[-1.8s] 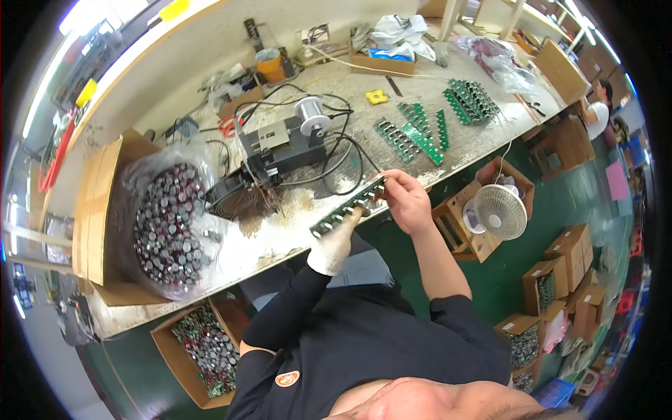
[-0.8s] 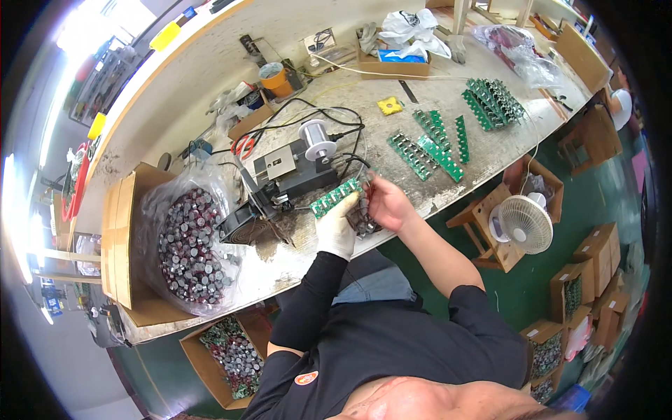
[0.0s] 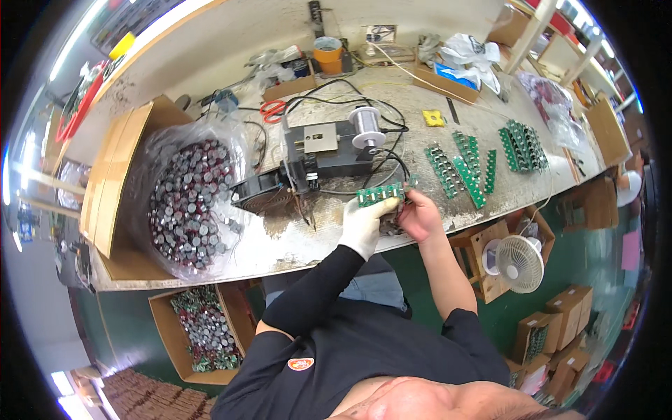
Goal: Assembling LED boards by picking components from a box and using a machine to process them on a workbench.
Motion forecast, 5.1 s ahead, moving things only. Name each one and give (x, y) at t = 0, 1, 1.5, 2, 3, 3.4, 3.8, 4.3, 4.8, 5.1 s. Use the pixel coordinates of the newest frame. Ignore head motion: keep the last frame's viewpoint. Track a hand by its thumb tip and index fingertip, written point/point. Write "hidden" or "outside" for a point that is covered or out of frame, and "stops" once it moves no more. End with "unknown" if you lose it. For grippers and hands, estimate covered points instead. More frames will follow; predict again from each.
green circuit board strip with wired motors: (380, 194) (409, 185) (415, 183) (401, 196) hidden hidden hidden hidden hidden hidden
green circuit board strip: (469, 183) (469, 183) (469, 183) (469, 183) (469, 183) (469, 183) (469, 183) (468, 178) (473, 202) (426, 206)
small round silver motor with wires: hidden hidden hidden hidden hidden hidden hidden (230, 222) (269, 239) (292, 252)
left hand: (393, 200)/(392, 191) (405, 197)/(402, 187) (408, 197)/(405, 187) (399, 198)/(402, 190) (201, 330)/(204, 330) (245, 246)/(235, 245) (231, 248)/(229, 246) (209, 224)/(209, 217) (261, 234)/(264, 228) (286, 242)/(291, 237)
right hand: (406, 184)/(402, 186) (420, 184)/(420, 170) (423, 182)/(417, 172) (389, 228)/(410, 186) (399, 214)/(398, 212) (411, 215)/(410, 214) (442, 223)/(443, 220) (470, 193)/(484, 180) (476, 205)/(491, 188) (431, 221)/(445, 203)

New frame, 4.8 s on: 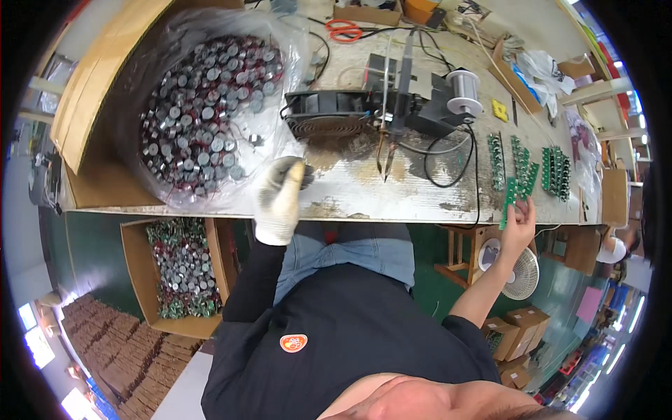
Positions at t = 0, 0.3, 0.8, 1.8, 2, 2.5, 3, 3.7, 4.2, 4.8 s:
green circuit board strip: (508, 202) (479, 191) (419, 199) (378, 219) (378, 216) (377, 217) (377, 219) (376, 219) (393, 205) (384, 198)
small round silver motor with wires: (306, 175) (330, 198) hidden hidden hidden hidden hidden hidden (337, 162) (337, 162)
left hand: (299, 167)/(301, 160) (329, 184)/(330, 179) (355, 194)/(356, 194) (366, 198)/(359, 198) (367, 196)/(359, 196) (367, 195)/(360, 194) (367, 193)/(360, 195) (365, 194)/(359, 195) (297, 172)/(282, 160) (248, 158)/(242, 156)
right hand: (510, 206)/(526, 197) (478, 207)/(497, 196) (420, 198)/(431, 177) (382, 215)/(385, 199) (383, 213)/(386, 196) (382, 213)/(386, 198) (381, 215)/(385, 200) (379, 216)/(384, 201) (400, 195)/(402, 180) (380, 208)/(391, 176)

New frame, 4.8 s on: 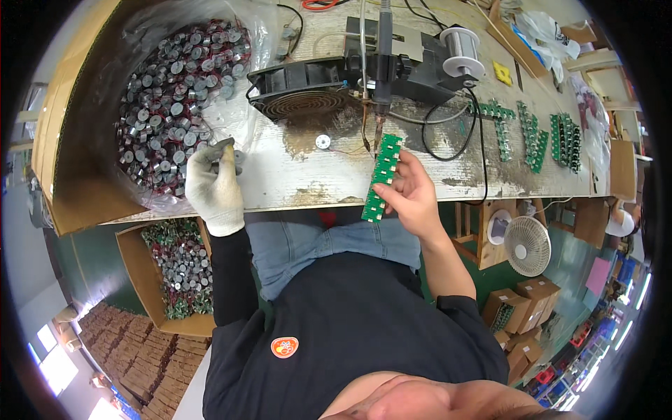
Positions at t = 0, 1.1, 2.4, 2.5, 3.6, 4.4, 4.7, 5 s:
green circuit board strip: (382, 177) (378, 189) (377, 190) (377, 190) (377, 190) (392, 174) (398, 172) (397, 170)
small round silver motor with wires: (238, 159) (315, 163) (315, 158) (315, 159) hidden (315, 141) stops
left hand: (227, 148)/(220, 148) (362, 178)/(361, 178) (357, 171)/(357, 175) (356, 171)/(356, 174) (355, 168)/(355, 172) (186, 156)/(176, 153) (161, 116)/(155, 104) (163, 107)/(161, 103)
right hand: (379, 189)/(389, 152) (377, 209)/(385, 163) (375, 210)/(384, 164) (375, 210)/(385, 164) (375, 210)/(384, 165) (390, 187)/(403, 150) (396, 182)/(407, 149) (394, 182)/(406, 148)

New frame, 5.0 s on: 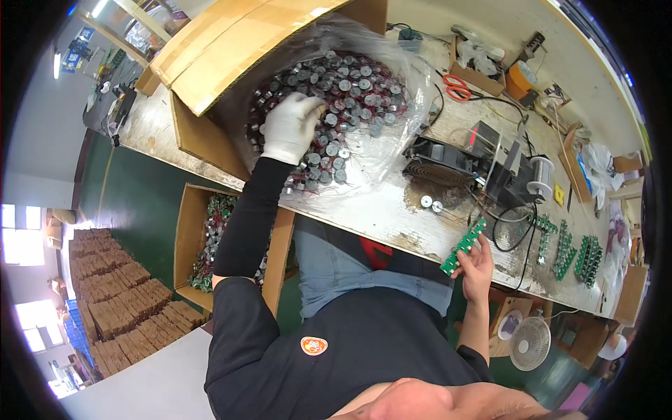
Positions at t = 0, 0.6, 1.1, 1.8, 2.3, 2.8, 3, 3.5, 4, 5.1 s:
small round silver motor with wires: (318, 111) (382, 202) (402, 204) hidden hidden hidden hidden hidden hidden (421, 209)
left hand: (322, 109)/(320, 103) (381, 186)/(382, 178) (399, 204)/(406, 195) (435, 238)/(434, 235) (445, 237)/(442, 238) (445, 234)/(442, 233) (446, 232)/(445, 232) (443, 233)/(440, 235) (448, 235)/(445, 234) (412, 230)/(416, 209)

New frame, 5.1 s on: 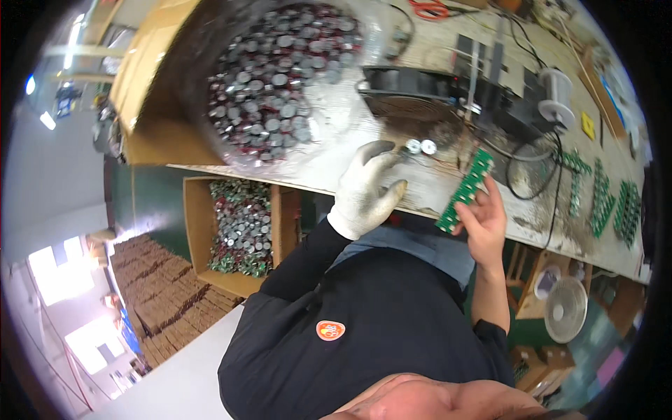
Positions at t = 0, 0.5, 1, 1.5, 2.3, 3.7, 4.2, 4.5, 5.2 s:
small round silver motor with wires: hidden (301, 111) (303, 132) hidden hidden hidden hidden hidden (413, 161)
left hand: (396, 182)/(392, 156) (298, 123)/(297, 112) (298, 106)/(296, 101) (365, 152)/(366, 151) (437, 182)/(435, 183) (439, 182)/(434, 185) (442, 185)/(437, 186) (441, 186)/(436, 184) (271, 134)/(264, 126)

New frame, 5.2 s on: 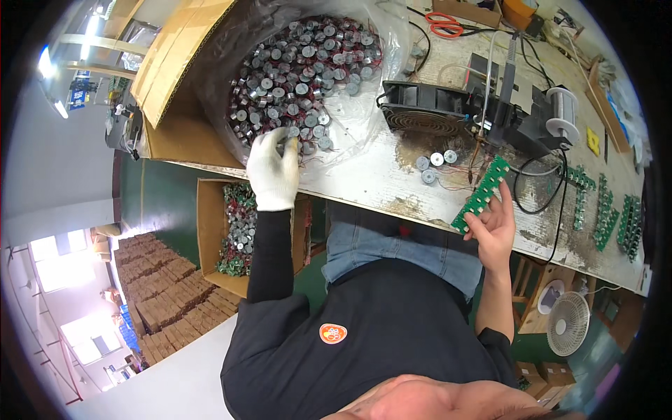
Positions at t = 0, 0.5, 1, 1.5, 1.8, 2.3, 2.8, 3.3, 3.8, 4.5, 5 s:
small round silver motor with wires: (292, 133) (317, 114) (343, 137) hidden hidden hidden hidden hidden hidden hidden (434, 192)
left hand: (294, 140)/(288, 131) (327, 119)/(308, 116) (341, 141)/(332, 133) (421, 190)/(423, 188) (443, 197)/(440, 194) (451, 198)/(451, 199) (452, 193)/(452, 195) (450, 196)/(450, 197) (453, 197)/(452, 200) (452, 195)/(451, 199) (298, 168)/(291, 165)

